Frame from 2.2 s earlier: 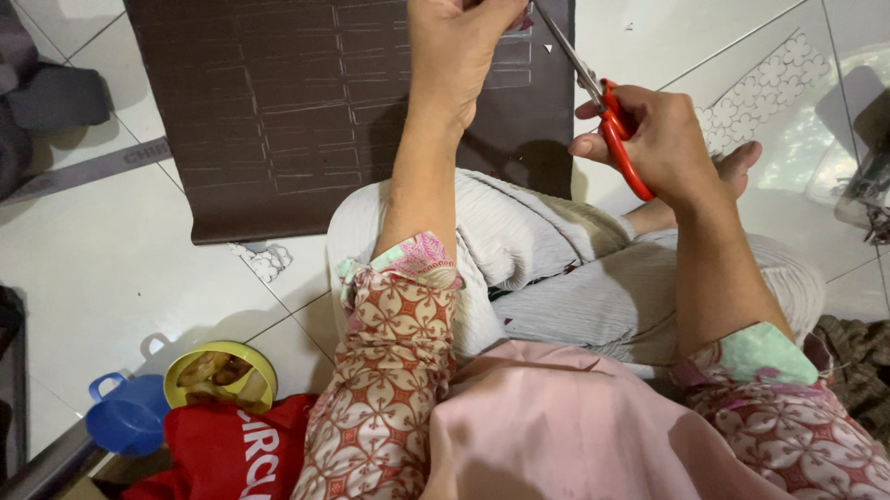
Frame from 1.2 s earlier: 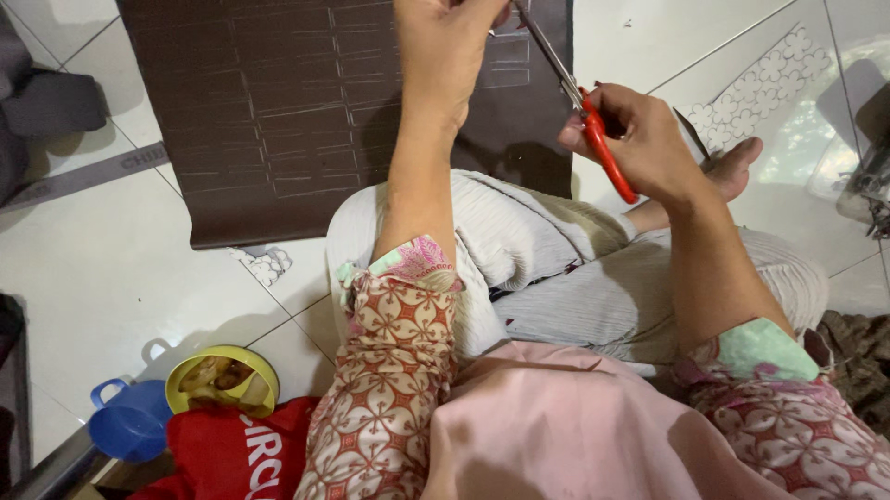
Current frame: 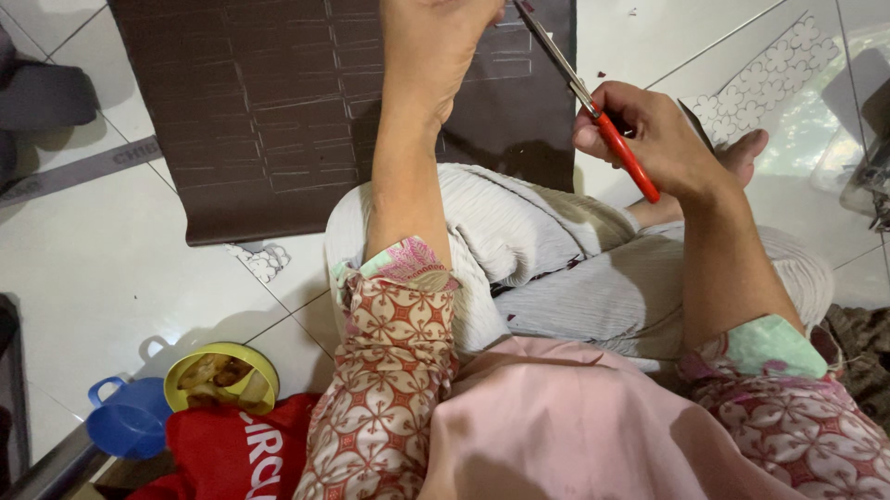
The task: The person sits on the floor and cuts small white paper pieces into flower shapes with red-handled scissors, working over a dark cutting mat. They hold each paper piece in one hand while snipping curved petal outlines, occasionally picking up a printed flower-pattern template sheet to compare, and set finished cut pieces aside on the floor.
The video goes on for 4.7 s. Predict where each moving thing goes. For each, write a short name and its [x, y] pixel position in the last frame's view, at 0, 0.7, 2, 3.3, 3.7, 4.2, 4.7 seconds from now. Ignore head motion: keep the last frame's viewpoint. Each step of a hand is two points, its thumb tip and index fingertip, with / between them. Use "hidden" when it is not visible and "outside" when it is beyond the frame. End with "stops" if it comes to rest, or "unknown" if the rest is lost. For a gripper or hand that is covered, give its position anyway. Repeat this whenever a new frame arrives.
red-handled scissors: [595, 111] [602, 114] [606, 109] [614, 110] [612, 110] [612, 109] [614, 102]
right hand: [571, 138]/[590, 139] [581, 129]/[603, 143] [589, 135]/[605, 144] [594, 145]/[613, 147] [620, 144]/[604, 147] [608, 137]/[613, 150] [596, 136]/[599, 129]

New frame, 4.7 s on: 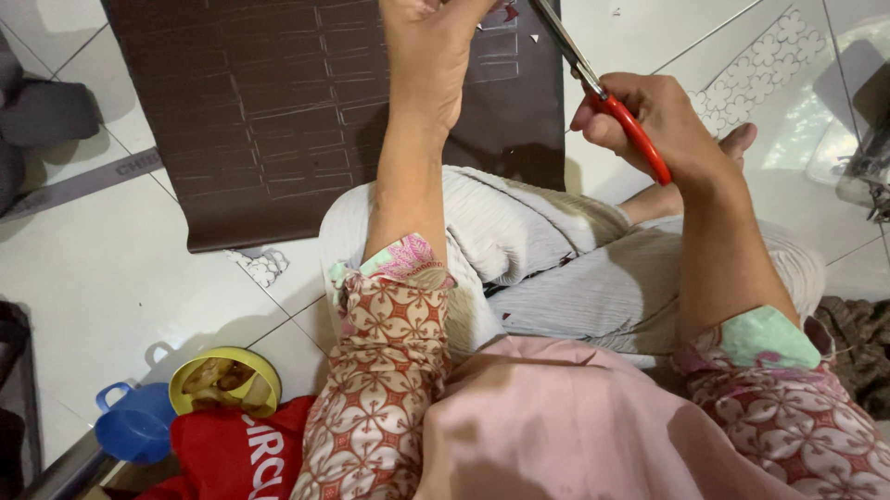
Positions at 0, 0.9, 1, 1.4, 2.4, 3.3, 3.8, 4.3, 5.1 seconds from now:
red-handled scissors: [602, 100] [609, 82] [609, 81] [593, 83] [597, 83] [593, 84] [594, 90] [612, 81] [658, 44]
right hand: [584, 134]/[590, 127] [565, 126]/[640, 96] [563, 122]/[642, 97] [558, 121]/[583, 110] [554, 124]/[599, 101] [556, 124]/[598, 113] [556, 127]/[598, 119] [576, 121]/[602, 104] [633, 54]/[610, 59]

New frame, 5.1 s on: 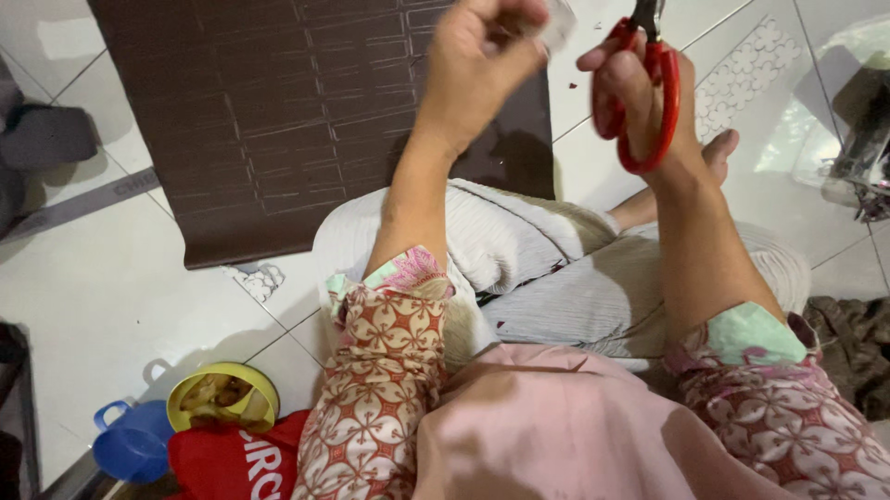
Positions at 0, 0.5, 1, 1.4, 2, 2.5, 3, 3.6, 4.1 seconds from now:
red-handled scissors: [640, 56] [663, 47] [668, 43] [655, 50] [589, 98] [581, 98] [579, 100] [579, 102] [587, 102]
small white paper flower: [555, 25] [592, 42] [593, 41] [588, 37] hidden hidden hidden hidden hidden
left hand: [541, 42]/[538, 22] [586, 69]/[579, 18] [569, 66]/[571, 22] [568, 58]/[569, 41] outside/[471, 1] outside outside/[490, 2] outside/[481, 22] outside/[490, 25]
right hand: [616, 65]/[594, 70] [611, 53]/[611, 63] [615, 49]/[611, 58] [605, 47]/[601, 63] [559, 120]/[582, 126] [551, 129]/[581, 129] [547, 127]/[582, 131] [562, 124]/[575, 139] [576, 126]/[592, 145]

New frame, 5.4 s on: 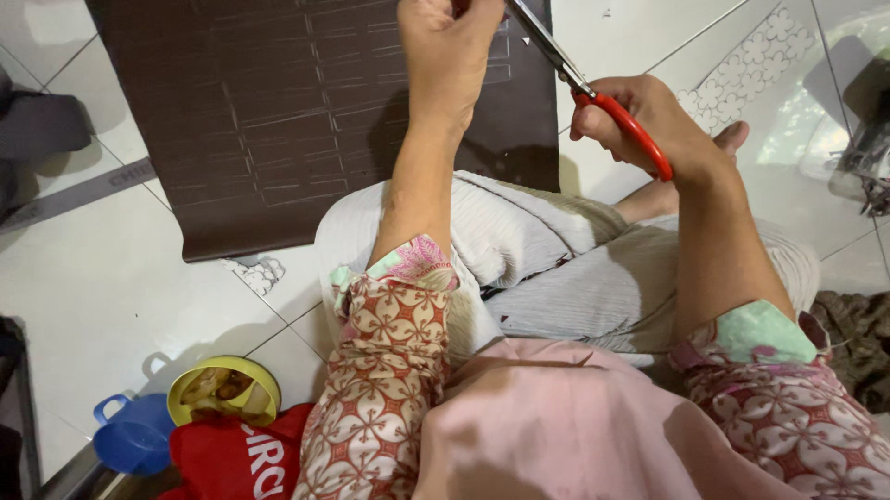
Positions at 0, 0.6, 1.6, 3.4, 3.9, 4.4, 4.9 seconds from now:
red-handled scissors: [590, 94] [597, 95] [610, 96] hidden hidden hidden outside
small white paper flower: hidden hidden hidden hidden [260, 255] [230, 271] [230, 271]
left hand: outside/[489, 16] outside/[497, 16] outside/[487, 7] [282, 250]/[214, 248] [280, 238]/[238, 226] [425, 91]/[418, 44] [701, 113]/[705, 42]
right hand: [575, 123]/[588, 138] [578, 127]/[594, 136] [593, 130]/[609, 126] unknown

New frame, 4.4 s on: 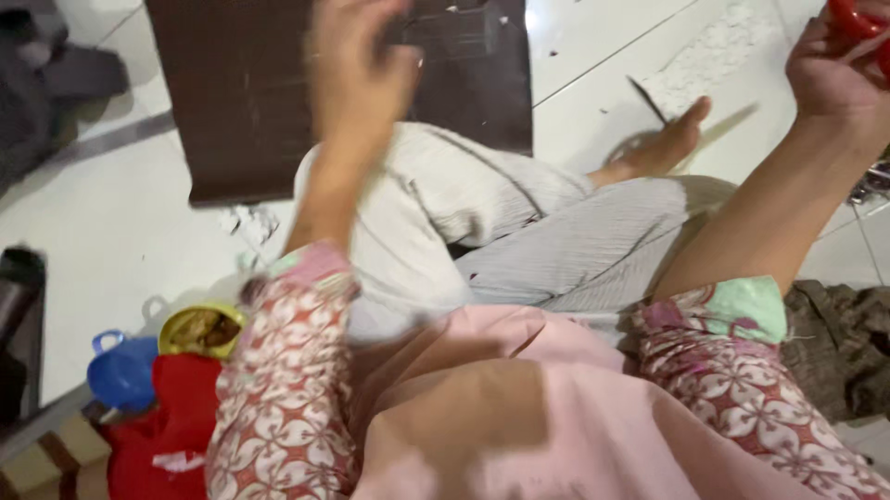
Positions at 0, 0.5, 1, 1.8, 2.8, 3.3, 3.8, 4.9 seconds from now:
red-handled scissors: hidden outside [813, 29] outside [691, 3] [736, 20] [754, 35] [581, 17]
flower-pattern paper sheet: [702, 62] [705, 58] outside outside outside outside [609, 55] outside
left hand: [409, 55]/[401, 8] [675, 97]/[675, 30] outside outside/[531, 2] outside outside [548, 52]/[546, 60] outside

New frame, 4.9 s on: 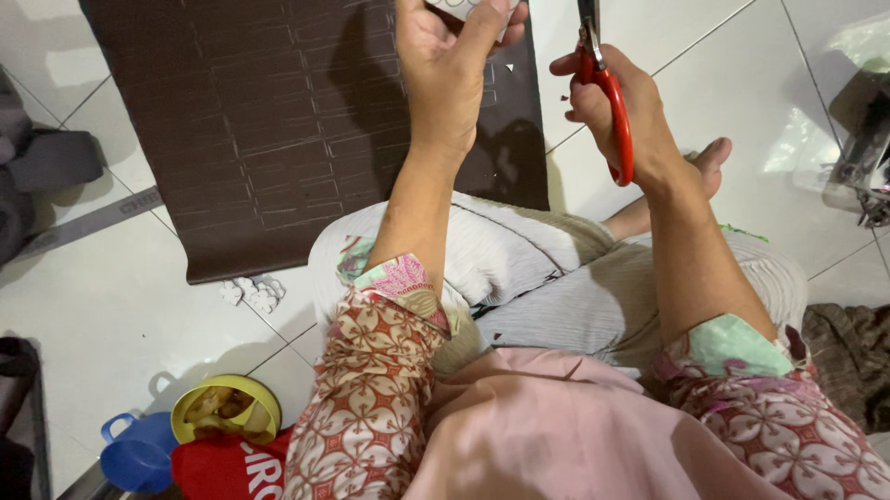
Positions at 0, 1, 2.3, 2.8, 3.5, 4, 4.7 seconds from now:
red-handled scissors: [594, 62] [575, 87] [580, 89] [589, 88] [600, 89] [605, 91] [612, 94]
flower-pattern paper sheet: [470, 6] [505, 16] [499, 21] [494, 21] [494, 25] [498, 24] [505, 26]
left hand: outside [532, 18]/[512, 0] [535, 16]/[529, 21] [534, 15]/[531, 24] [533, 21]/[530, 26] [531, 24]/[525, 26] [529, 31]/[523, 32]
right hand: [572, 92]/[561, 70] [587, 135]/[540, 98] [596, 127]/[557, 109] [599, 119]/[565, 106] [614, 120]/[579, 115] [591, 106]/[578, 111] [636, 125]/[597, 129]

